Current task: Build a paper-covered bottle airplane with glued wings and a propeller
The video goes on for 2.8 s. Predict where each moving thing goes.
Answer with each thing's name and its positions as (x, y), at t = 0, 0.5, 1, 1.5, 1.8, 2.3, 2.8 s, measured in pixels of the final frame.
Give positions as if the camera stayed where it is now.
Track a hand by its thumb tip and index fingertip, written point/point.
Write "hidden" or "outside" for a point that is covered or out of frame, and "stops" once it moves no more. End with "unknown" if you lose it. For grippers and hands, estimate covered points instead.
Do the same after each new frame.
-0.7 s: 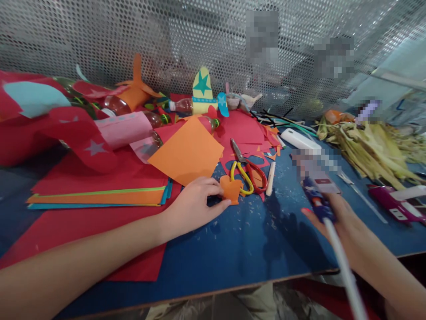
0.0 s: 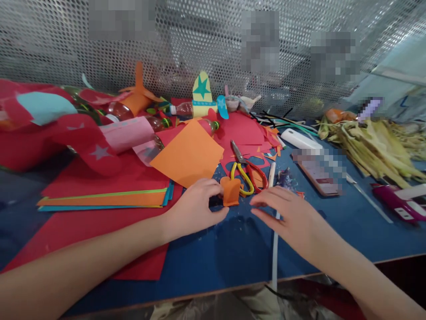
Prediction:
right hand: (256, 208)/(253, 208) (241, 204)/(240, 207) (241, 201)/(240, 205) (241, 201)/(242, 205) (244, 199)/(240, 198) (243, 214)/(229, 208) (254, 210)/(239, 207)

